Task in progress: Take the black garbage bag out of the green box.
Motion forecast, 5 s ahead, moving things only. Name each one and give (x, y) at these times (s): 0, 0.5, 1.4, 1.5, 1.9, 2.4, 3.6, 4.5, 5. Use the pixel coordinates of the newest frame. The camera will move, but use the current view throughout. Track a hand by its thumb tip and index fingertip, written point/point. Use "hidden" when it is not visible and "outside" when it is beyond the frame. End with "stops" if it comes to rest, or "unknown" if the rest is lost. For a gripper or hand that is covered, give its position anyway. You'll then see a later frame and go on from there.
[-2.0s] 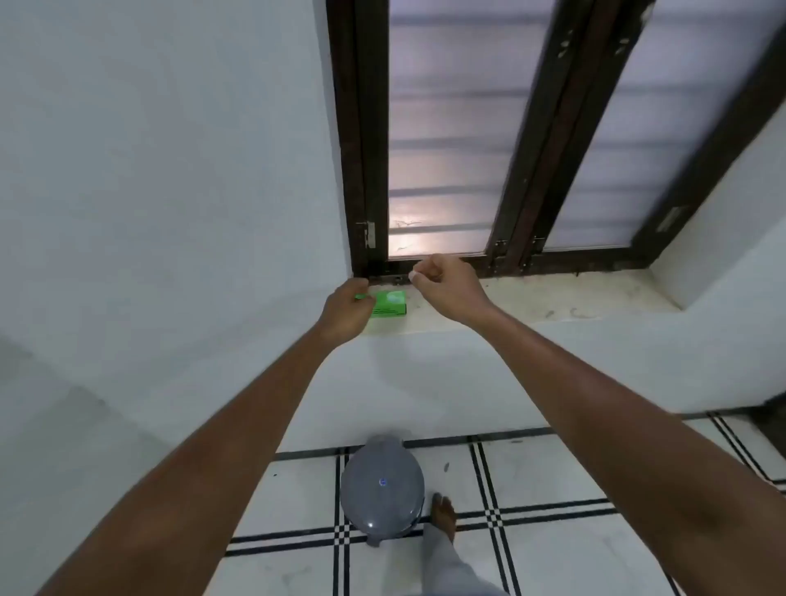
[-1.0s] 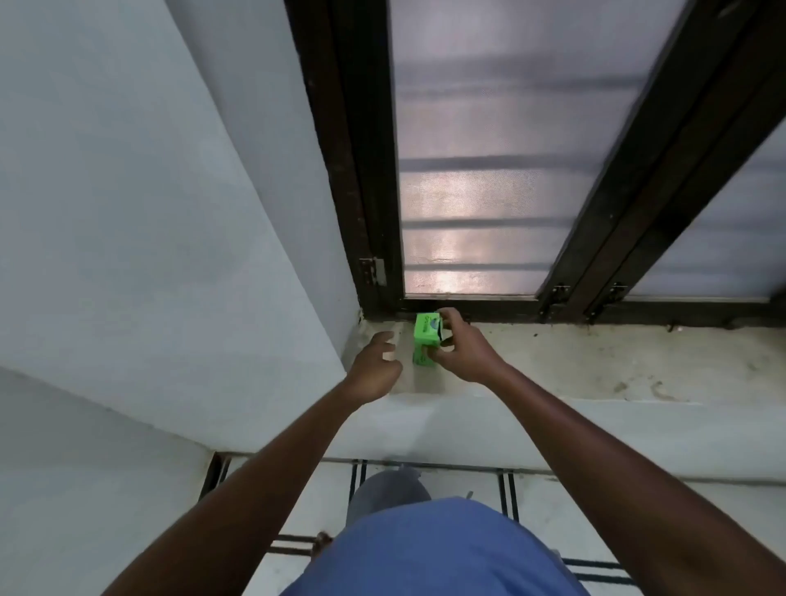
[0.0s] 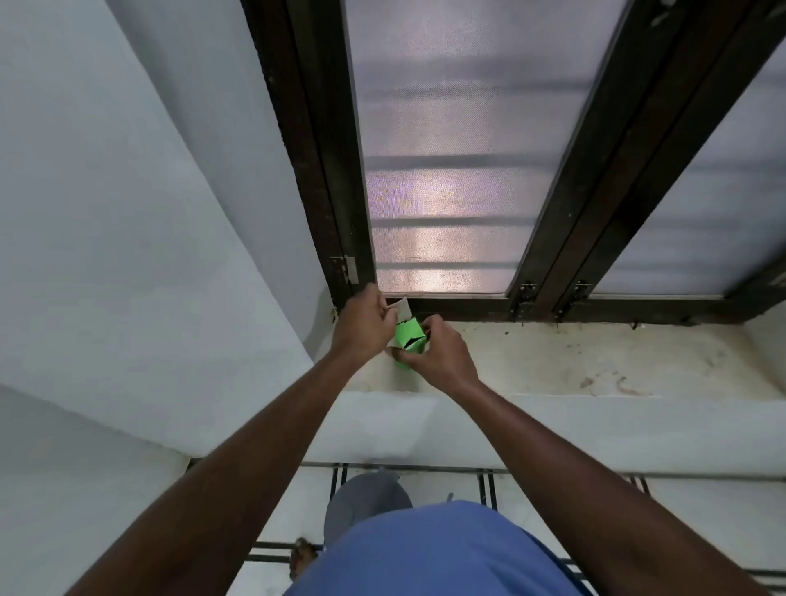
green cardboard box: (408, 334) (406, 343) (408, 341) (410, 341) (410, 341) (418, 343) (408, 353) stops
roll of black garbage bags: hidden hidden (413, 328) (413, 327) (413, 329) (417, 324) (398, 310) (404, 312) (391, 316)
left hand: (389, 308)/(380, 312) (383, 334)/(393, 321) (401, 320)/(399, 318) (398, 335)/(398, 324) (401, 321)/(399, 318) (423, 330)/(407, 333) (397, 303)/(395, 309) (392, 307)/(410, 312) (383, 286)/(401, 308)
right hand: (387, 351)/(420, 333) (413, 338)/(419, 314) (426, 326)/(425, 320) (417, 331)/(422, 318) (404, 346)/(412, 320) (408, 348)/(416, 318) (417, 302)/(395, 323) (418, 293)/(409, 310) (437, 297)/(422, 307)

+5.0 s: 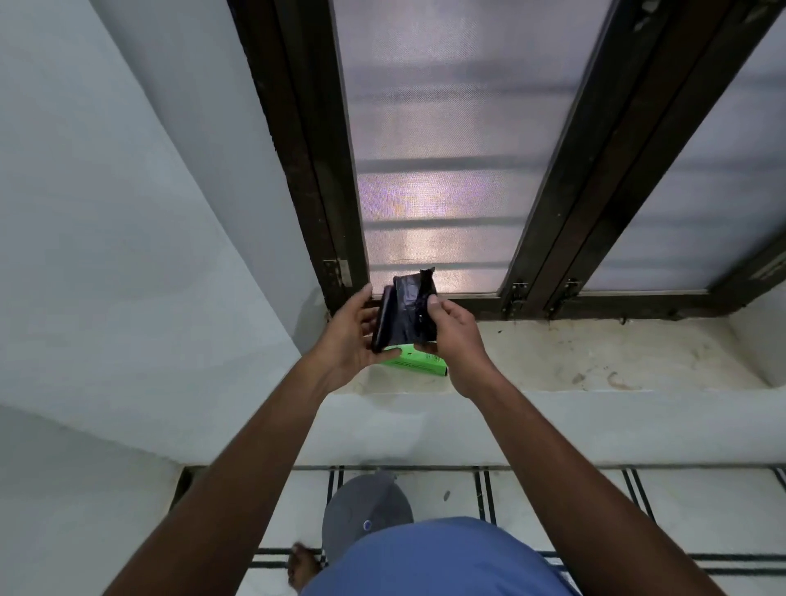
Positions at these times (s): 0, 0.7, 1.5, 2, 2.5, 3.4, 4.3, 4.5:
roll of black garbage bags: (386, 318) (384, 321) (357, 318) (367, 304) (358, 315) (360, 322) (364, 316) (373, 324)
left hand: (377, 288)/(395, 309) (390, 305)/(399, 305) (378, 315)/(380, 307) (361, 303)/(378, 300) (362, 316)/(376, 301) (378, 311)/(385, 308) (370, 298)/(378, 299) (360, 315)/(369, 310)
right hand: (431, 298)/(416, 309) (400, 279)/(397, 288) (443, 298)/(465, 283) (384, 289)/(418, 305) (408, 306)/(446, 298) (390, 320)/(428, 328) (439, 275)/(444, 280) (448, 304)/(443, 289)

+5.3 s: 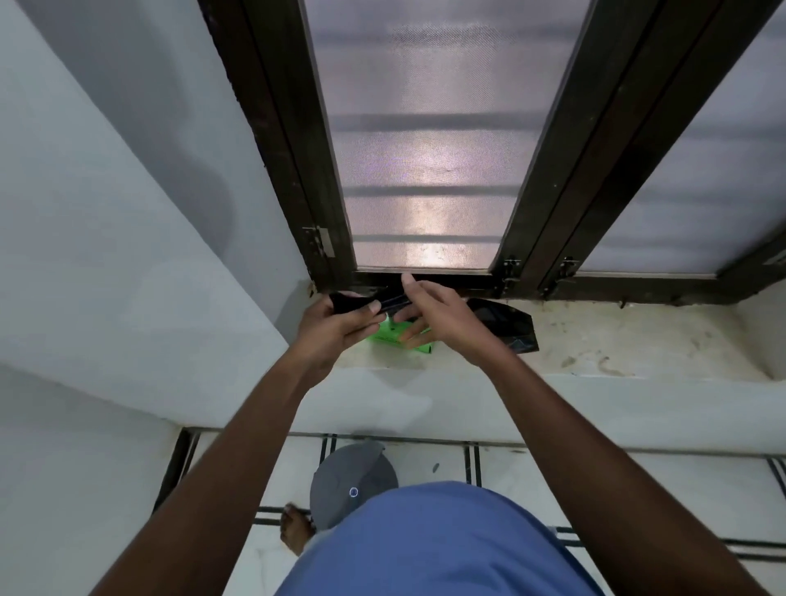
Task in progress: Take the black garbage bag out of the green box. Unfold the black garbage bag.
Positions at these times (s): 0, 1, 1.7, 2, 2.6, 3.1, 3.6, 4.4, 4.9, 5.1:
green cardboard box: (400, 335) (379, 327) (377, 318) (373, 319) (370, 313) (368, 313) (365, 305) (336, 333) stops
roll of black garbage bags: (368, 302) (345, 292) (351, 293) (369, 292) (376, 295) hidden hidden hidden hidden hidden
black garbage bag: (501, 326) (501, 326) (501, 326) (501, 326) (501, 326) (501, 326) (501, 326) (435, 324) (475, 336) (426, 356)
left hand: (376, 309)/(371, 302) (340, 302)/(332, 287) (332, 292)/(348, 282) (349, 291)/(370, 268) (359, 299)/(353, 283) (350, 303)/(366, 292) (372, 311)/(359, 292) (361, 358)/(365, 359) (429, 351)/(431, 347) (397, 332)/(399, 329)
right hand: (404, 276)/(397, 293) (387, 322)/(388, 298) (364, 321)/(376, 290) (367, 320)/(380, 291) (389, 288)/(384, 293) (378, 292)/(379, 286) (381, 302)/(379, 283) (377, 313)/(374, 300) (437, 372)/(444, 341) (423, 353)/(416, 349)

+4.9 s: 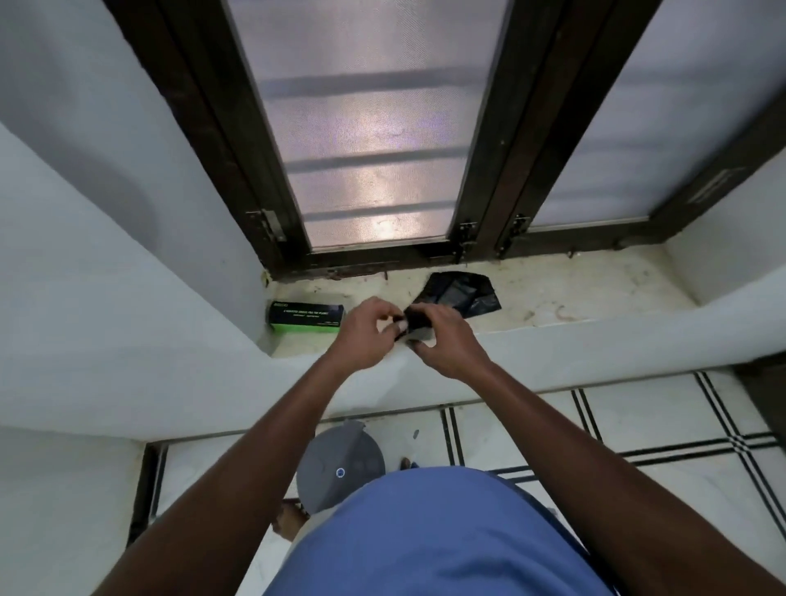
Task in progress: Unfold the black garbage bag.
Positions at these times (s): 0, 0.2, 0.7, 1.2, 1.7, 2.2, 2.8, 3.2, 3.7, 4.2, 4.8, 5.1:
black garbage bag: (445, 302) (401, 330) (317, 426) (143, 588) outside outside outside outside outside outside outside outside
left hand: (399, 325)/(400, 320) (365, 310)/(366, 307) (295, 362)/(300, 359) (186, 507)/(243, 466) outside/(245, 563) (194, 588)/(208, 591) (173, 523)/(183, 519) (204, 494)/(220, 488) (155, 490)/(177, 466) (176, 472)/(204, 461) (112, 488)/(167, 475) (208, 557)/(207, 549)
right hand: (410, 344)/(412, 313) (394, 327)/(386, 324) (294, 372)/(316, 331) (273, 436)/(261, 433) (265, 505)/(234, 533) (229, 499)/(265, 456) (279, 496)/(285, 506) (261, 505)/(272, 483) (361, 432)/(340, 438) (230, 494)/(241, 510) (267, 483)/(317, 440) (336, 440)/(344, 443)

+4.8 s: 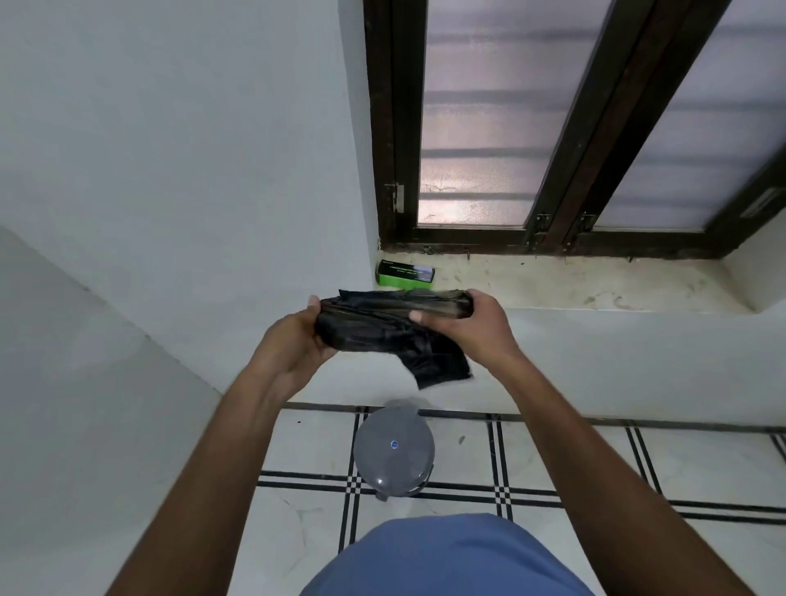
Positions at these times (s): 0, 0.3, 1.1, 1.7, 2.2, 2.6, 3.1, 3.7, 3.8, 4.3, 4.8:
black garbage bag: (395, 328) (396, 362) (408, 362) (401, 341) (405, 350) (396, 380) (405, 392) (406, 435) (405, 478) (407, 323) (407, 393)
left hand: (316, 303)/(343, 308) (376, 342)/(363, 356) (369, 390)/(370, 375) (341, 323)/(357, 319) (365, 323)/(383, 333) (341, 346)/(343, 361) (328, 416)/(325, 421) (313, 447)/(317, 455) (317, 442)/(315, 453) (349, 312)/(354, 315) (357, 356)/(371, 351)
right hand: (412, 311)/(436, 308) (449, 310)/(451, 321) (448, 317)/(437, 318) (446, 348)/(466, 337) (461, 305)/(474, 319) (454, 361)/(459, 364) (476, 396)/(480, 401) (488, 445)/(491, 455) (480, 430)/(484, 441) (426, 354)/(466, 272) (408, 366)/(409, 283)

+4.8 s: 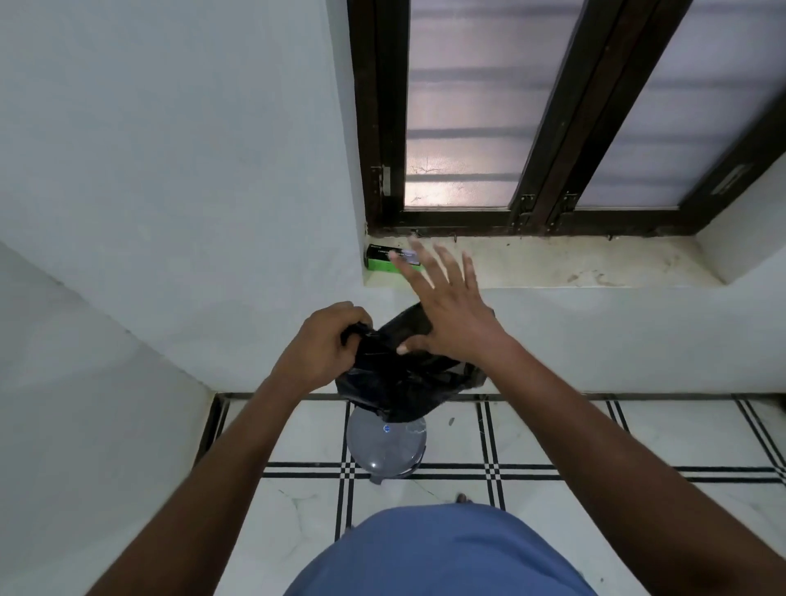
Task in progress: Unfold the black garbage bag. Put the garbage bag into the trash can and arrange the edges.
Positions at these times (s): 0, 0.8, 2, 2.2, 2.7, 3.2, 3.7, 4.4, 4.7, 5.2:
black garbage bag: (403, 371) (388, 396) (400, 486) (422, 541) (451, 566) (444, 531) (425, 483) (389, 442) (379, 422) (381, 424)
left hand: (352, 337)/(365, 332) (325, 368)/(344, 365) (334, 495)/(324, 505) (363, 571)/(360, 589) (397, 567)/(396, 580) (395, 543)/(391, 559) (384, 491)/(384, 497) (350, 440)/(357, 438) (346, 425)/(354, 421) (360, 427)/(364, 431)
right hand: (403, 346)/(401, 263) (434, 350)/(433, 364) (441, 479)/(449, 495) (466, 551)/(475, 565) (486, 550)/(493, 570) (480, 520)/(486, 540) (462, 457)/(461, 472) (434, 410)/(431, 423) (419, 394)/(413, 407) (408, 405)/(404, 413)

